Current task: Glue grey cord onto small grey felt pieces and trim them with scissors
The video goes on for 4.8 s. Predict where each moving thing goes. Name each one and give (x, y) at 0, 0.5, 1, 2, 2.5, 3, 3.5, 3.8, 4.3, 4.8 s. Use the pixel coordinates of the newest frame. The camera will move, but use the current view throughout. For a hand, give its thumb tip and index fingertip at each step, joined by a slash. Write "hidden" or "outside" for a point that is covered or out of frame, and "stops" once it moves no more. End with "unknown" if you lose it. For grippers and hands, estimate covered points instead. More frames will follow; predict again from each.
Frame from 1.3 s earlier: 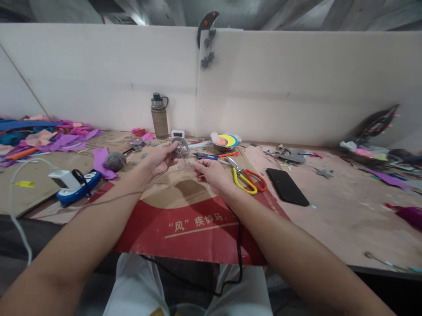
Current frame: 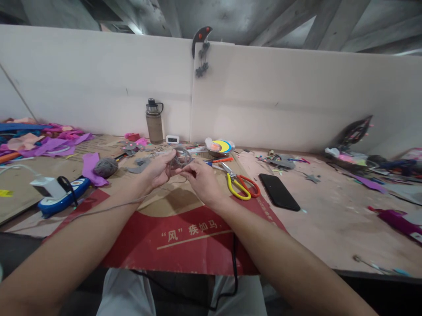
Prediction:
coiled bundle of grey cord: (181, 159) (173, 156) (175, 158) (191, 166) (198, 167) (202, 168) (184, 174) (180, 180) (176, 178) (176, 185)
left hand: (175, 152)/(180, 153) (170, 147)/(175, 148) (171, 148)/(175, 149) (188, 167)/(190, 160) (166, 145)/(181, 158) (164, 143)/(169, 154) (157, 145)/(158, 148) (165, 161)/(165, 163) (170, 167)/(170, 170) (173, 165)/(173, 163)
right hand: (182, 171)/(182, 173) (178, 177)/(179, 176) (182, 172)/(188, 182) (192, 166)/(191, 164) (203, 160)/(200, 159) (207, 159)/(206, 157) (194, 177)/(191, 170) (190, 183)/(182, 170) (108, 211)/(107, 218) (180, 166)/(183, 170)

